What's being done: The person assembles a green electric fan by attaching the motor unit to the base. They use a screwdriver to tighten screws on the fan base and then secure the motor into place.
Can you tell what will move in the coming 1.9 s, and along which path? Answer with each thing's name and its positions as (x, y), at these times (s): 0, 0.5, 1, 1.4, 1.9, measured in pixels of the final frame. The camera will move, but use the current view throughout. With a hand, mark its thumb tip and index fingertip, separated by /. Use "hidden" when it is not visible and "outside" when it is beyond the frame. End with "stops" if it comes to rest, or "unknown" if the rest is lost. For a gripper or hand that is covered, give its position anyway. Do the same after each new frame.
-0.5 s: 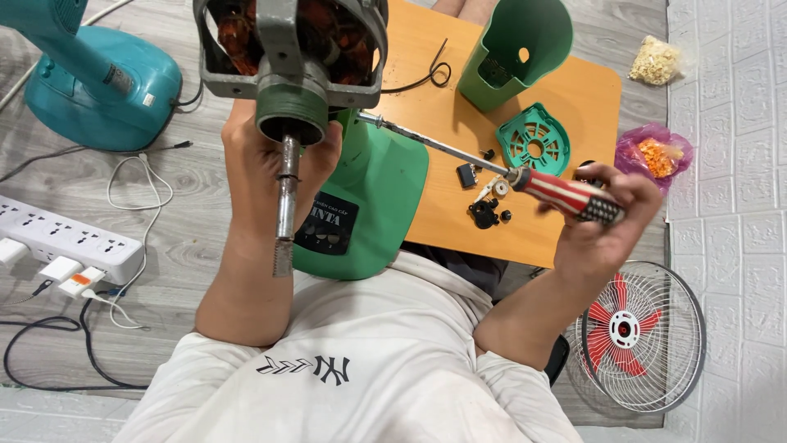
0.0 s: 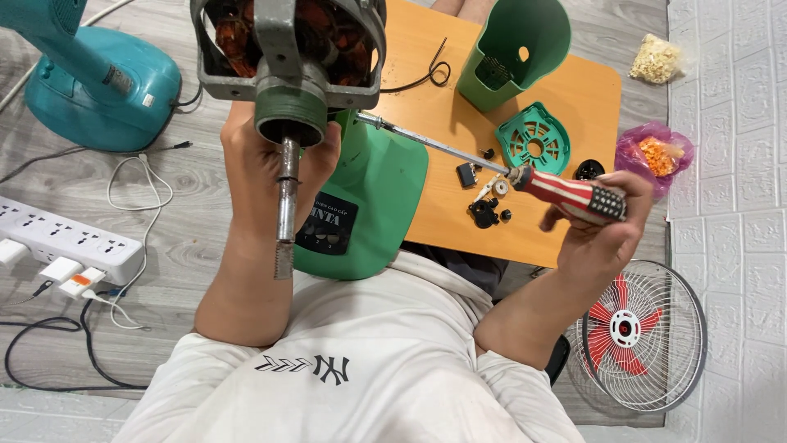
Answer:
right hand: (619, 234)/(618, 182) (611, 234)/(614, 179) (583, 237)/(613, 219) (570, 235)/(622, 231) (584, 238)/(629, 209)

